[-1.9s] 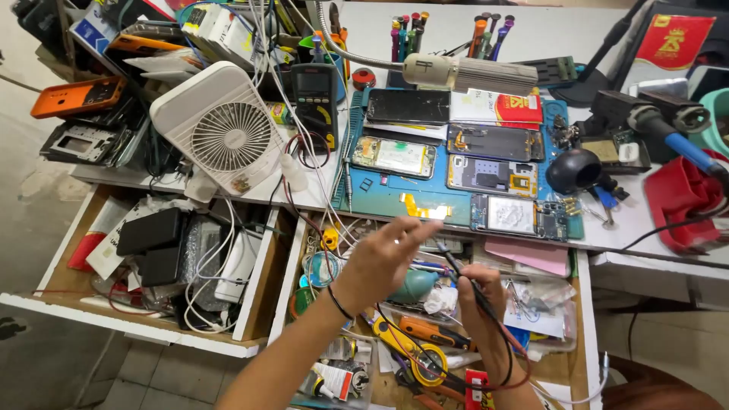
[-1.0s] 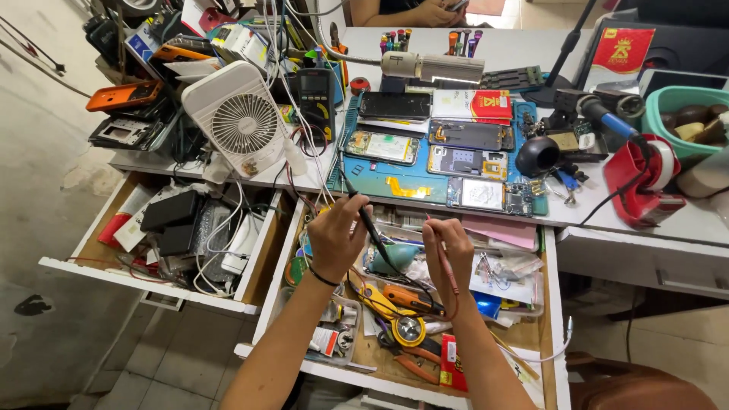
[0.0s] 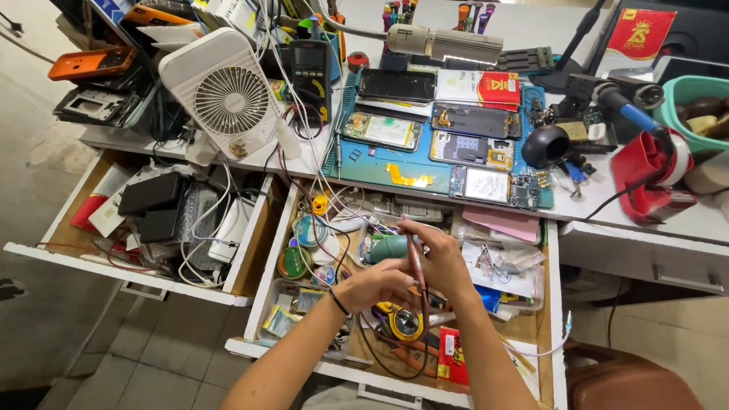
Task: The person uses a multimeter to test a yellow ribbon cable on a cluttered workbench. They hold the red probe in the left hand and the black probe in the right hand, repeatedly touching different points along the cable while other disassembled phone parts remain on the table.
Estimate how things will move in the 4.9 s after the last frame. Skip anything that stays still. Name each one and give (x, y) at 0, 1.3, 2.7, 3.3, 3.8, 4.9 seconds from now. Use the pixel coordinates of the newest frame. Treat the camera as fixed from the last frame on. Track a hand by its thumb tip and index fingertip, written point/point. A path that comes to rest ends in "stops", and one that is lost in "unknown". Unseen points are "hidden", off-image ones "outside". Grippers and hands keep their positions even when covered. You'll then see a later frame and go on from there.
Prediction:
red multimeter probe: (416, 262) (411, 248) (345, 276) (386, 191) (384, 182) (353, 185)
black multimeter probe: hidden (442, 274) (417, 283) (492, 260) (486, 252) (408, 196)
left hand: (412, 283)/(429, 274) (417, 267)/(414, 281) (381, 259)/(389, 250) (397, 188)/(396, 170) (393, 189)/(391, 167) (378, 175)/(375, 169)
right hand: (400, 248)/(396, 224) (422, 243)/(431, 209) (398, 250)/(405, 217) (478, 215)/(485, 223) (470, 214)/(478, 217) (395, 185)/(390, 178)

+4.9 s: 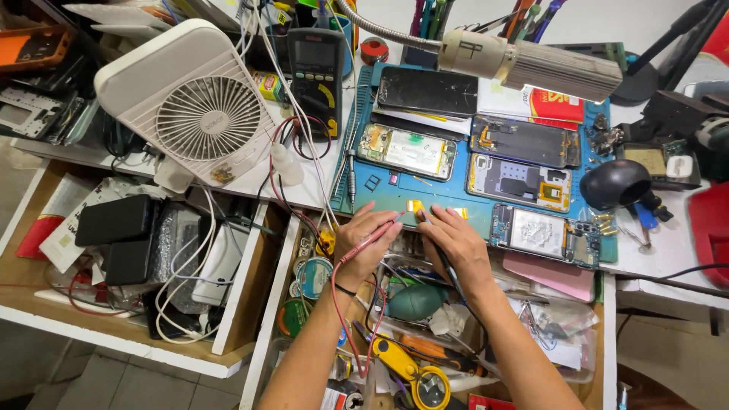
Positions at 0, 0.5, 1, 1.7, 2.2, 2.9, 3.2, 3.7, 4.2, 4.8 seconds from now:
red multimeter probe: (371, 238) (372, 243) (372, 243) (371, 243) (371, 243) (371, 242) (371, 243) (375, 241) (370, 242) (343, 233)
black multimeter probe: (441, 253) (436, 250) (436, 252) (445, 260) (476, 271) (481, 277) (474, 269) (469, 266) (456, 259) (434, 254)
yellow ribbon cable: (436, 212) (434, 213) (434, 214) (434, 218) (436, 226) (436, 226) (436, 226) (436, 226) (430, 225) (411, 221)
left hand: (403, 226)/(399, 217) (400, 230)/(396, 223) (401, 231)/(398, 222) (401, 229)/(398, 222) (401, 230)/(398, 224) (400, 230)/(398, 225) (401, 230)/(399, 225) (402, 230)/(400, 225) (399, 228)/(396, 223) (370, 211)/(370, 205)
right hand: (424, 236)/(418, 228) (421, 237)/(415, 231) (420, 237)/(414, 231) (424, 239)/(415, 228) (462, 251)/(467, 245) (471, 252)/(473, 245) (462, 236)/(459, 230) (464, 241)/(466, 230) (431, 238)/(439, 224) (422, 233)/(421, 232)

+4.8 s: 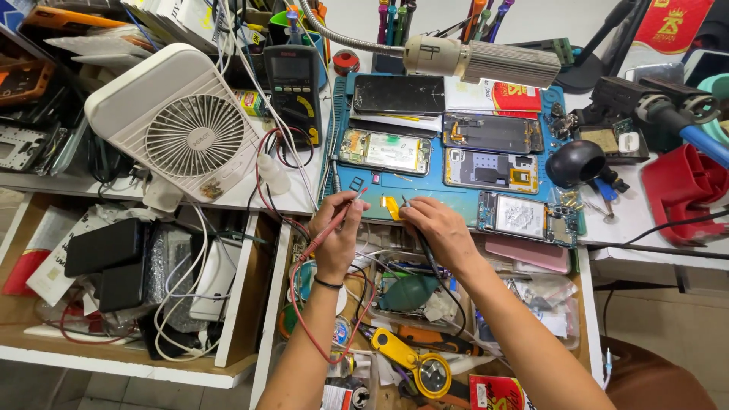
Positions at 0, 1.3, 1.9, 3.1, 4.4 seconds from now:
red multimeter probe: (334, 223) (353, 229) (346, 233) (345, 216) (352, 209)
black multimeter probe: (420, 237) (462, 233) (456, 239) (466, 227) (464, 222)
left hand: (358, 200)/(357, 195) (380, 213)/(377, 207) (372, 212)/(368, 211) (378, 204)/(371, 205) (381, 201)/(372, 205)
right hand: (408, 219)/(407, 218) (444, 199)/(454, 181) (438, 217)/(441, 211) stops

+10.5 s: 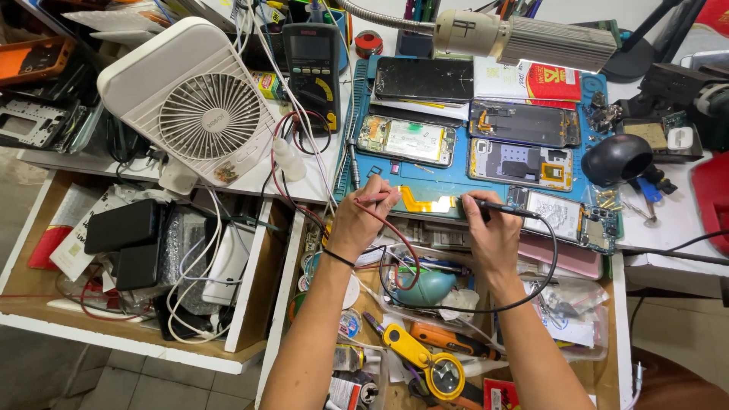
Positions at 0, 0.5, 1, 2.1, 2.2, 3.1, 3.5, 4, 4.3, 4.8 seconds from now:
black multimeter probe: (499, 207) (498, 208) (496, 210) (495, 210) (495, 210) (496, 210) (495, 210) (496, 212) (494, 213) (456, 244)
left hand: (401, 191)/(390, 196) (402, 193)/(390, 197) (395, 185)/(387, 187) (396, 185)/(390, 182) (397, 185)/(390, 182) (396, 185)/(390, 183) (396, 185)/(389, 183) (396, 185)/(391, 184) (397, 185)/(391, 184) (395, 186)/(394, 179)
right hand: (465, 198)/(463, 200) (466, 197)/(461, 201) (467, 198)/(462, 202) (467, 198)/(462, 202) (467, 198)/(462, 202) (466, 198)/(461, 203) (467, 198)/(460, 202) (465, 199)/(461, 201) (470, 197)/(465, 198) (436, 218)/(431, 209)

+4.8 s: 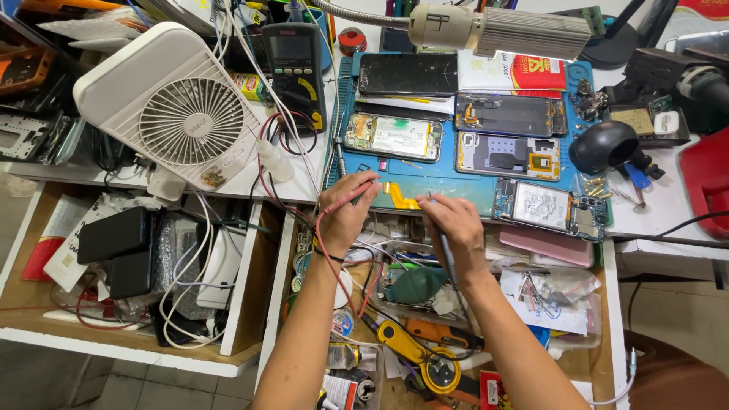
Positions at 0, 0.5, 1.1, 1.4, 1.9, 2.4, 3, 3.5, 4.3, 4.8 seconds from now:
red multimeter probe: (349, 197) (364, 233) (367, 238) (367, 238) (368, 237) (369, 239) (367, 241) (372, 243) stops
black multimeter probe: (444, 239) (427, 251) (426, 253) (426, 253) (425, 253) (426, 255) (434, 253) stops
left hand: (381, 184)/(380, 177) (385, 205)/(390, 197) (387, 207)/(395, 201) (384, 206)/(394, 199) (386, 206)/(395, 199) (386, 209)/(396, 201) stops
right hand: (424, 214)/(418, 205) (413, 221)/(408, 210) stops

